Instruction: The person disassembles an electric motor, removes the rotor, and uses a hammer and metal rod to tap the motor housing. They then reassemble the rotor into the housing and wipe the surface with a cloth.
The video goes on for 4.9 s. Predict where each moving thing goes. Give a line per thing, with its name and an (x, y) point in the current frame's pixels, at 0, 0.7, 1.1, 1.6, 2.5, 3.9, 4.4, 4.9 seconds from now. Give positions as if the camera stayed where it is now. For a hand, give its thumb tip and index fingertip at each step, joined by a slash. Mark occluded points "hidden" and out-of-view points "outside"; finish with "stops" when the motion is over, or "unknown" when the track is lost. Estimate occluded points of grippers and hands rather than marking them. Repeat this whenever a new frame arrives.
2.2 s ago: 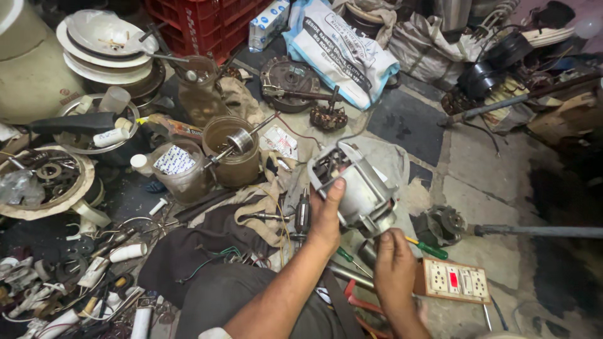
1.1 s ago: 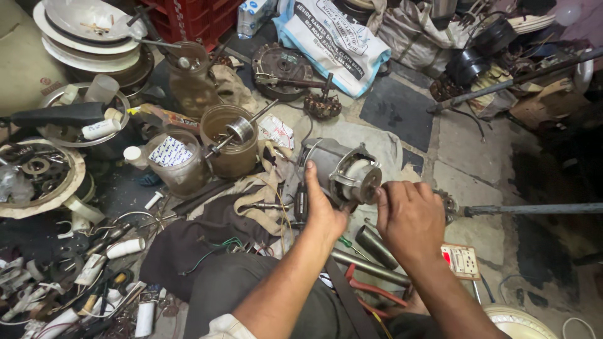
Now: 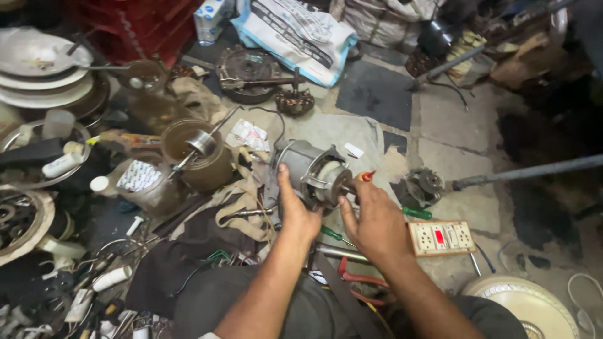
silver electric motor: (314, 172) (314, 176) (311, 175) (317, 176) (317, 174) (339, 149) stops
short steel pipe: (359, 233) (359, 233) (359, 233) hidden hidden (366, 233) (361, 231) (369, 243)
left hand: (277, 170)/(303, 164) (277, 169)/(302, 163) (280, 166)/(299, 161) (289, 167)/(303, 162) (288, 166)/(305, 162) (317, 220)/(304, 212) unknown
right hand: (342, 198)/(353, 186) (348, 195)/(352, 193) (370, 201)/(366, 219) (352, 198)/(355, 210) (353, 205)/(357, 205) (372, 248)/(372, 241) (376, 258)/(378, 249) (375, 266)/(378, 258)

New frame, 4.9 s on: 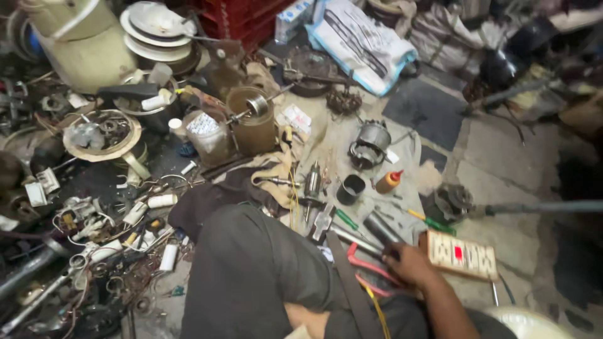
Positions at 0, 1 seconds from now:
short steel pipe: (383, 230) (373, 216)
left hand: outside (269, 166)/(261, 147)
right hand: (383, 251)/(388, 246) (368, 237)/(368, 235)

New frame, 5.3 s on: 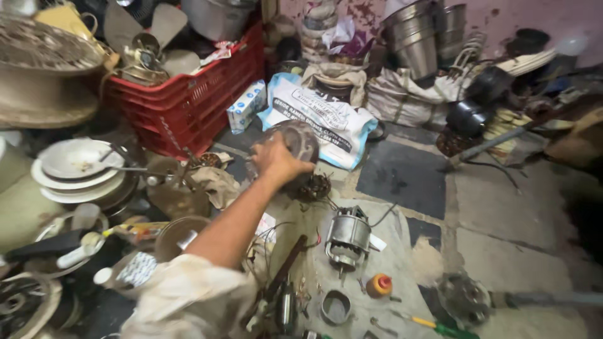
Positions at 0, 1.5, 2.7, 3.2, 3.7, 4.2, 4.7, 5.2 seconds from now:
brown round motor housing cover: (290, 146) outside outside outside outside outside outside outside
left hand: (312, 170)/(281, 136) outside outside outside outside outside outside outside

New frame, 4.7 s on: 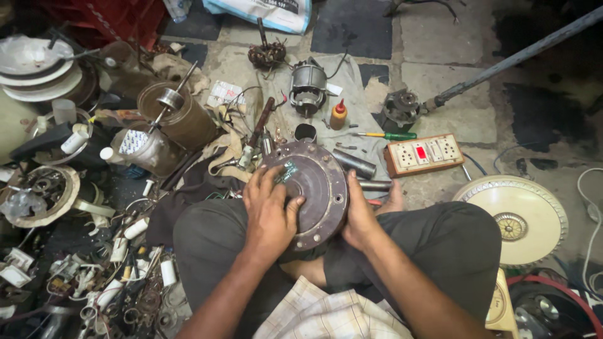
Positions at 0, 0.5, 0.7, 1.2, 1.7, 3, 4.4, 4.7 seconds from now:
brown round motor housing cover: (301, 195) (303, 192) (305, 198) (306, 195) (302, 196) (282, 164) stops
round motor housing lower half: (309, 245) (313, 243) (315, 247) (310, 241) (311, 245) (304, 169) (313, 164) (315, 166)
short steel pipe: (354, 163) (354, 163) (354, 163) (354, 163) (354, 163) (354, 163) (357, 174) (342, 183)
left hand: (298, 199)/(287, 193) (303, 201)/(291, 192) (303, 194)/(290, 191) (294, 177)/(282, 160) (303, 198)/(290, 188) (274, 150)/(267, 164) stops
right hand: (351, 172)/(321, 172) (355, 175)/(326, 174) (354, 177)/(328, 173) (356, 185)/(333, 182) (353, 181)/(330, 176) (380, 189)/(385, 175) (374, 187)/(366, 154) (360, 192)/(352, 160)

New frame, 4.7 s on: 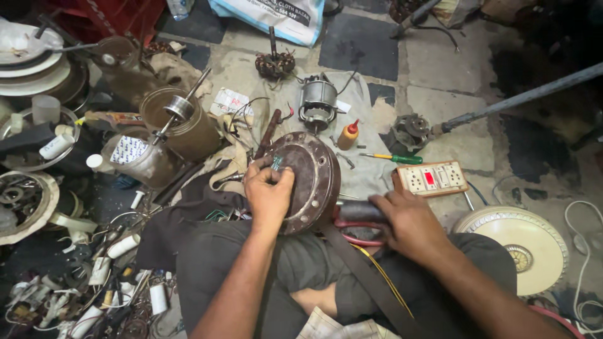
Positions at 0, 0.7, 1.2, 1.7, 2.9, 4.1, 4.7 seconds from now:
brown round motor housing cover: (297, 182) (296, 177) (303, 179) (300, 179) (287, 172) (295, 175) (292, 181)
round motor housing lower half: (332, 190) (331, 186) (338, 184) (339, 188) (306, 168) (318, 185) (316, 200)
short steel pipe: (364, 212) (370, 214) (394, 197) (363, 215) (378, 182) stops
green-handled screwdriver: hidden hidden hidden hidden hidden (377, 195) (332, 216)
left hand: (288, 170)/(280, 182) (288, 168)/(279, 179) (293, 167)/(283, 179) (291, 169)/(282, 181) (270, 162)/(268, 177) (278, 167)/(274, 179) (288, 170)/(279, 178)
right hand: (380, 221)/(375, 188) (385, 223)/(386, 192) (389, 223)/(405, 192) (380, 231)/(383, 199) (327, 202)/(325, 188) (355, 190)/(373, 183) (322, 216)/(325, 208)

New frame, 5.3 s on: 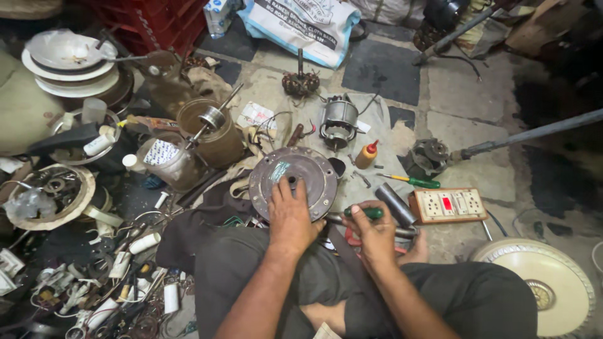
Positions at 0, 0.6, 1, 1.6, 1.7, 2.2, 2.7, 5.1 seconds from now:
brown round motor housing cover: (293, 185) (297, 183) (297, 180) (254, 135) (256, 129) (302, 146) (369, 183) hidden
round motor housing lower half: (297, 212) (302, 212) (306, 199) stops
green-handled screwdriver: (366, 214) (366, 200) (366, 210) (395, 174) (384, 191) hidden hidden hidden
left hand: (325, 226)/(299, 177) (319, 224)/(306, 175) (322, 219)/(310, 169) (237, 150)/(242, 124) (216, 145)/(237, 122) (251, 151)/(272, 136) (356, 246)/(358, 175) unknown
right hand: (355, 208)/(361, 207) (357, 195)/(361, 196) (367, 206)/(365, 205) (382, 177)/(387, 171) (380, 201)/(378, 189) (347, 178)/(335, 148) (386, 197)/(366, 182) (307, 79)/(307, 75)

